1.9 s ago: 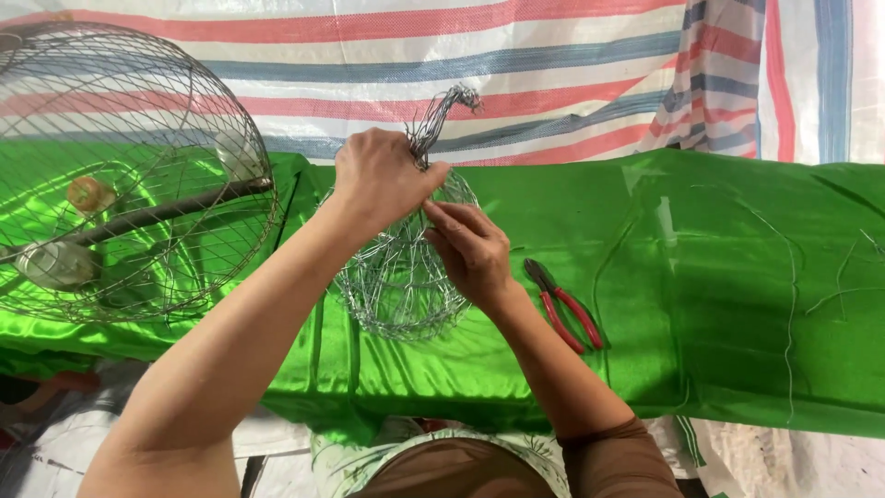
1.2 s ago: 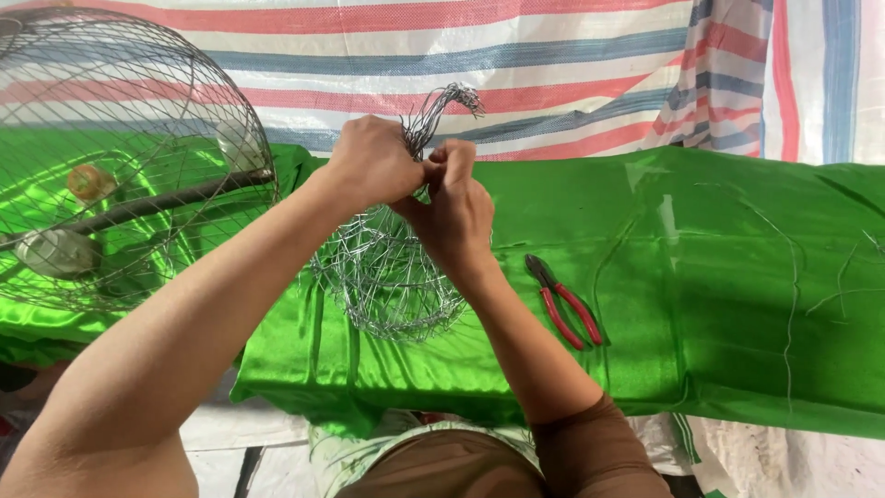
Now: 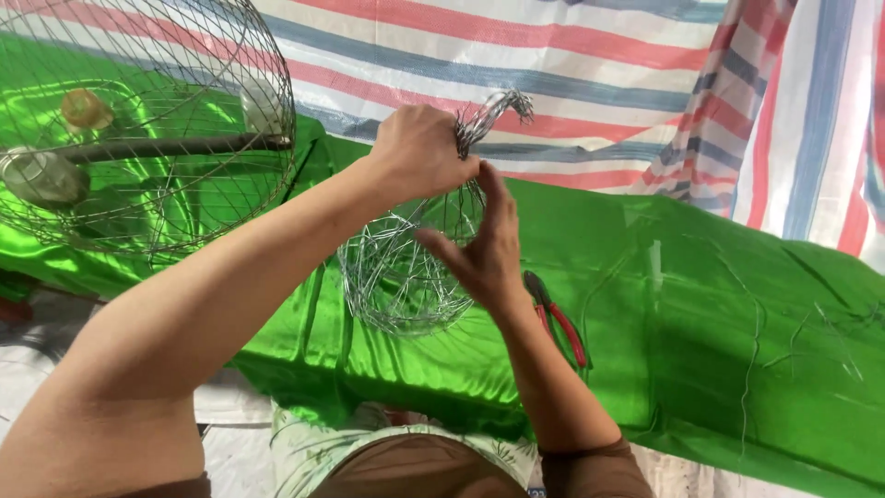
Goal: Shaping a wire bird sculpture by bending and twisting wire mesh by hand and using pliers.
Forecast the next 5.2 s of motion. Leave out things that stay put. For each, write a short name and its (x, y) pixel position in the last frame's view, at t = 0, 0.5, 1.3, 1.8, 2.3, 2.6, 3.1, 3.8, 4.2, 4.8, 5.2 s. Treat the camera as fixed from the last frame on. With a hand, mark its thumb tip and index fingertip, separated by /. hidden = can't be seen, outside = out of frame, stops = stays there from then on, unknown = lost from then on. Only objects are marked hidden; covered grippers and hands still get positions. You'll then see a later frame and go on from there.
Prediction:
silver wire bird sculpture: (418, 238) (414, 229) (428, 225) (445, 224) (450, 252) (453, 254) (458, 255) (452, 260) (453, 261) (453, 266) (459, 268)
left hand: (484, 155)/(444, 162) (459, 125)/(418, 149) (449, 192)/(448, 150) (488, 193)/(475, 141) (487, 201)/(455, 142) (496, 199)/(460, 138) (498, 220)/(478, 149) (473, 183)/(470, 162) (469, 176)/(473, 159) (469, 192)/(476, 183) (485, 235)/(475, 199)
right hand: (413, 229)/(482, 161) (415, 215)/(463, 131) (449, 207)/(464, 148) (503, 180)/(487, 144) (494, 201)/(492, 177) (496, 209)/(494, 186) (533, 160)/(519, 161) (518, 154)/(500, 136) (519, 156)/(499, 138) (534, 164)/(521, 169) (540, 214)/(530, 207)

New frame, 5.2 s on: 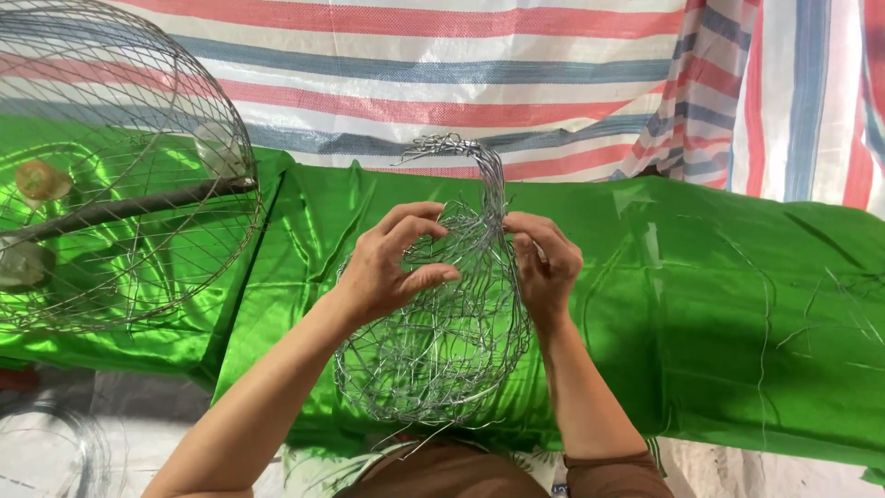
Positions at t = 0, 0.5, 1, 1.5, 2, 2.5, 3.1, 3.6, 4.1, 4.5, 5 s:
silver wire bird sculpture: (438, 307) (436, 307) (443, 306) (438, 306) (427, 304) (420, 305) (414, 307) (417, 307) (418, 308) stops
left hand: (458, 272)/(444, 234) (427, 233)/(433, 200) (510, 275)/(509, 173) (506, 244)/(503, 225) (492, 227)/(495, 224) (493, 227)/(491, 230) (494, 226)/(491, 232) (502, 226)/(491, 234) (499, 215)/(484, 236) (495, 213)/(485, 236) (497, 216)/(499, 233)
right hand: (517, 235)/(507, 228) (512, 257)/(504, 241) (510, 247)/(508, 235) (520, 244)/(510, 237) (505, 253)/(502, 244) (442, 288)/(442, 280) (438, 263)/(465, 253) (457, 254)/(475, 262) (417, 283)/(445, 274) (432, 277)/(439, 273) (465, 283)/(469, 283)

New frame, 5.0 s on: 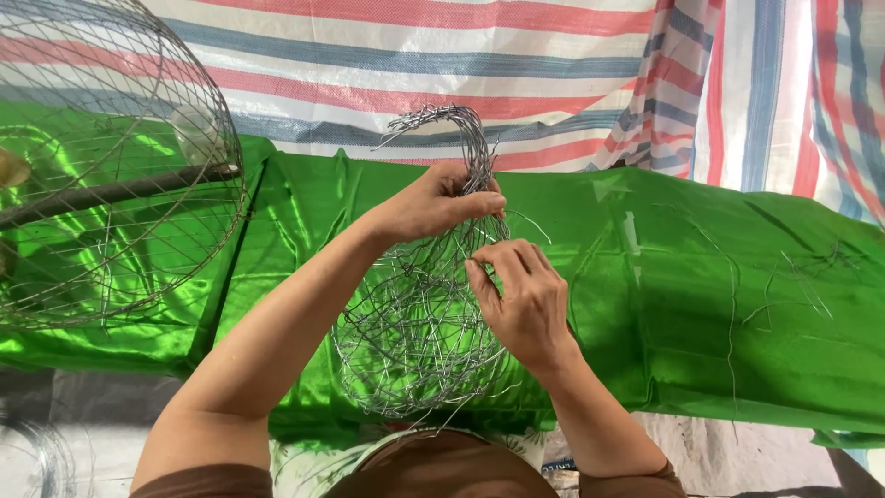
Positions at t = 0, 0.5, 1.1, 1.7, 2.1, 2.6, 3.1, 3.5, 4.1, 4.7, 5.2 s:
silver wire bird sculpture: (427, 293) (428, 294) (435, 293) stops
left hand: (504, 195)/(504, 212) (495, 207)/(497, 211) (496, 210)/(494, 215) (495, 220)/(492, 220) (508, 246)/(505, 226) (506, 227)/(501, 225) (500, 213)/(501, 215) (506, 212)/(497, 217) (508, 210)/(497, 217) (492, 195)/(484, 211) (497, 201)/(482, 217)
right hand: (471, 261)/(476, 261) (464, 271)/(466, 271) (483, 253)/(496, 248) (491, 234)/(498, 219) (495, 231)/(502, 215) (530, 224)/(514, 216) (527, 252)/(518, 232) (534, 250)/(518, 242) (526, 258)/(516, 253) (490, 244)/(499, 233) (500, 225)/(504, 216)

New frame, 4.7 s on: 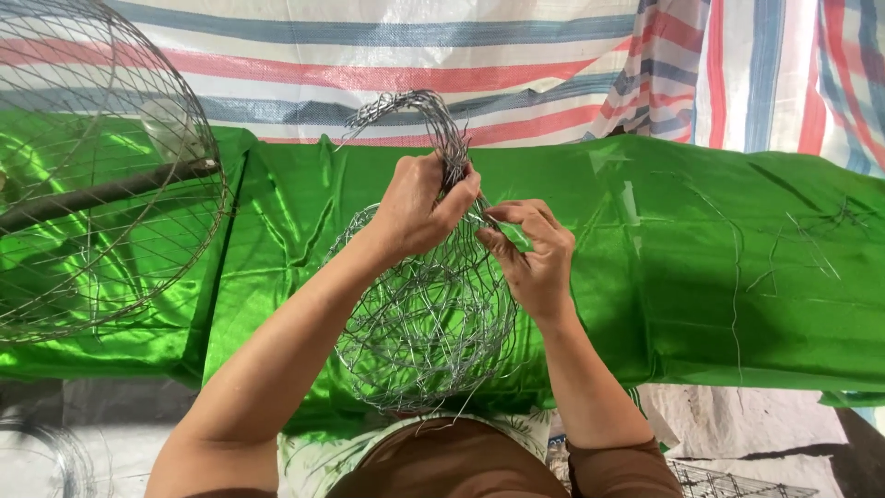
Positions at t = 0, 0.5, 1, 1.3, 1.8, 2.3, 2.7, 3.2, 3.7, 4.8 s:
silver wire bird sculpture: (425, 282) (431, 283) (432, 284) (435, 284) (438, 285) (442, 279) (430, 310) (419, 315) stops
left hand: (478, 178)/(470, 195) (483, 183)/(469, 201) (484, 187)/(471, 202) (488, 194)/(480, 198) (485, 189)/(489, 194) (482, 193)/(485, 185) (456, 266)/(456, 258) (436, 275)/(426, 253) (435, 293)/(427, 281) (455, 295)/(457, 293)
right hand: (479, 229)/(488, 217) (489, 208)/(492, 198) (481, 196)/(481, 188) (478, 192)/(486, 186) (494, 203)/(500, 197) (570, 253)/(564, 251) (471, 257)/(462, 233) (457, 270)/(446, 256) (448, 272)/(438, 267) (460, 272)/(453, 271)

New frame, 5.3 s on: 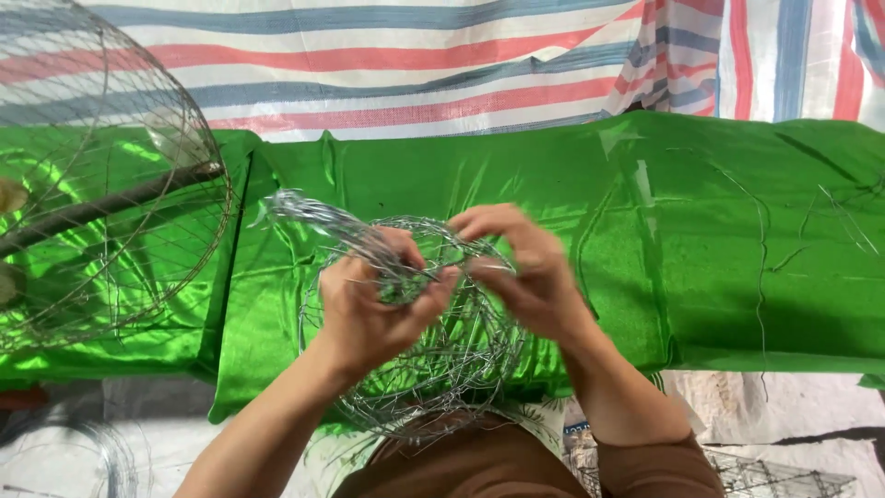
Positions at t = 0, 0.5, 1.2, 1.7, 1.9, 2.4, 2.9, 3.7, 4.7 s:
silver wire bird sculpture: (407, 318) (419, 312) (405, 328) (416, 331) (420, 334) (412, 341) (405, 351) (374, 369) (399, 332)
red-handled pliers: hidden (545, 277) (614, 252) (509, 351) (511, 353) (512, 355) (524, 349) (513, 332) (565, 262)
left hand: (446, 280)/(420, 271) (407, 309)/(397, 256) (369, 327)/(391, 296) (386, 315)/(388, 306) (386, 320)/(389, 309) (398, 335)/(396, 326) (409, 379)/(412, 357) (396, 396)/(400, 368) (424, 249)/(425, 247)
right hand: (477, 258)/(472, 240) (542, 308)/(570, 279) (600, 307)/(604, 293) (575, 398)/(502, 356) (582, 407)/(504, 369) (557, 393)/(512, 367) (566, 332)/(560, 393) (534, 304)/(514, 348) (563, 300)/(579, 265)

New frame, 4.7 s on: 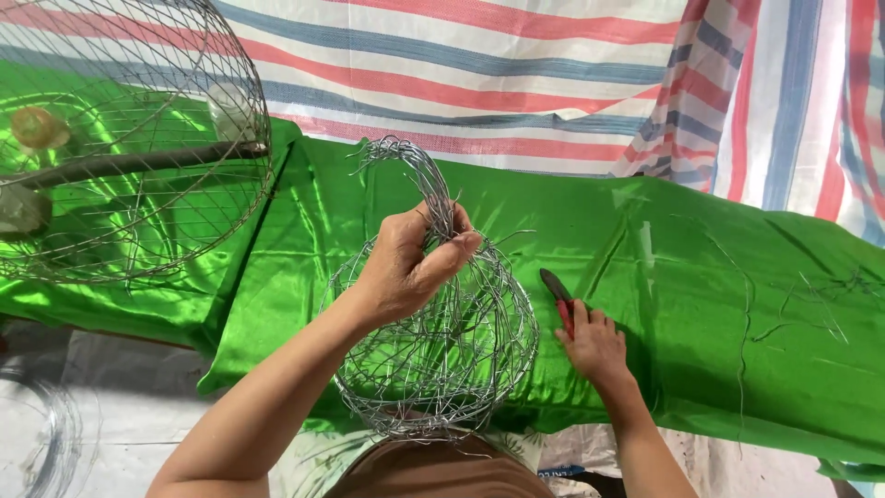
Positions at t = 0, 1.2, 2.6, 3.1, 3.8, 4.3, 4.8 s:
silver wire bird sculpture: (434, 315) (432, 309) (389, 335) (405, 315) (416, 299) (436, 298) (443, 297)
red-handled pliers: (563, 303) (555, 332) stops
left hand: (473, 244)/(471, 244) (470, 221)/(477, 226) (390, 286)/(392, 247) (380, 303)/(386, 292) (437, 299)/(424, 287) (458, 228)/(472, 220) (454, 223)/(456, 223)
right hand: (558, 337)/(576, 308) (489, 288)/(484, 274) (406, 363)/(368, 241) (404, 285)/(407, 187) (431, 281)/(438, 252) (502, 232)/(493, 229) (535, 187)/(514, 199)

